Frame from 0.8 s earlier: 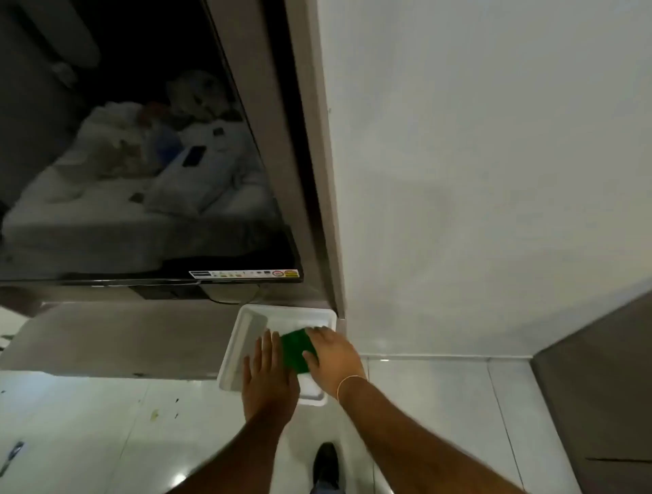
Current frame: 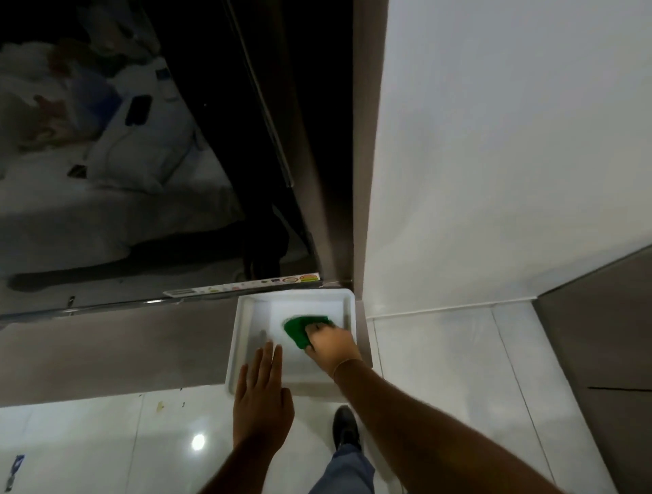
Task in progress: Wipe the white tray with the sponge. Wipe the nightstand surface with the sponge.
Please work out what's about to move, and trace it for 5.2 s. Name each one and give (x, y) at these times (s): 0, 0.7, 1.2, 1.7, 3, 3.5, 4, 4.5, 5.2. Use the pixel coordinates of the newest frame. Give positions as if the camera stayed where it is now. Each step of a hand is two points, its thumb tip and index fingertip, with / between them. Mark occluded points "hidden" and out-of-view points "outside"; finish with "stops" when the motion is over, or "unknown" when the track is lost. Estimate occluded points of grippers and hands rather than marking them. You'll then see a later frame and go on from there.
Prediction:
green sponge: (305, 330) outside outside outside outside outside outside outside outside
left hand: (283, 384)/(274, 342) (615, 368)/(619, 325) outside outside outside outside outside outside outside
right hand: (309, 342)/(314, 334) outside outside outside outside outside outside outside outside

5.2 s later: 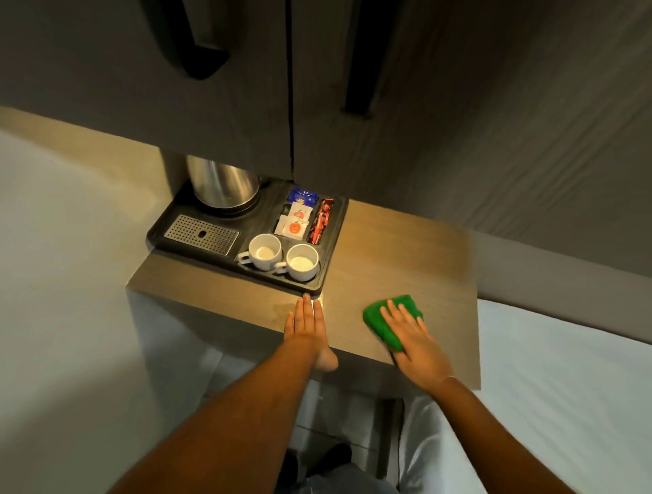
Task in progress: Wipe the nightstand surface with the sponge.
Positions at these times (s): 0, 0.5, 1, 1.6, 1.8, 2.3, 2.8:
green sponge: (392, 320) (404, 245) (460, 316) (374, 304) (359, 333) (240, 347) outside
left hand: (327, 364)/(312, 301) (312, 359)/(313, 308) (333, 369)/(330, 308) (337, 351)/(331, 306) (321, 351)/(315, 312) (195, 400)/(174, 363) outside
right hand: (402, 340)/(393, 298) (397, 260)/(402, 233) (454, 323)/(463, 287) (378, 323)/(372, 284) (360, 367)/(347, 324) (250, 379)/(232, 335) outside

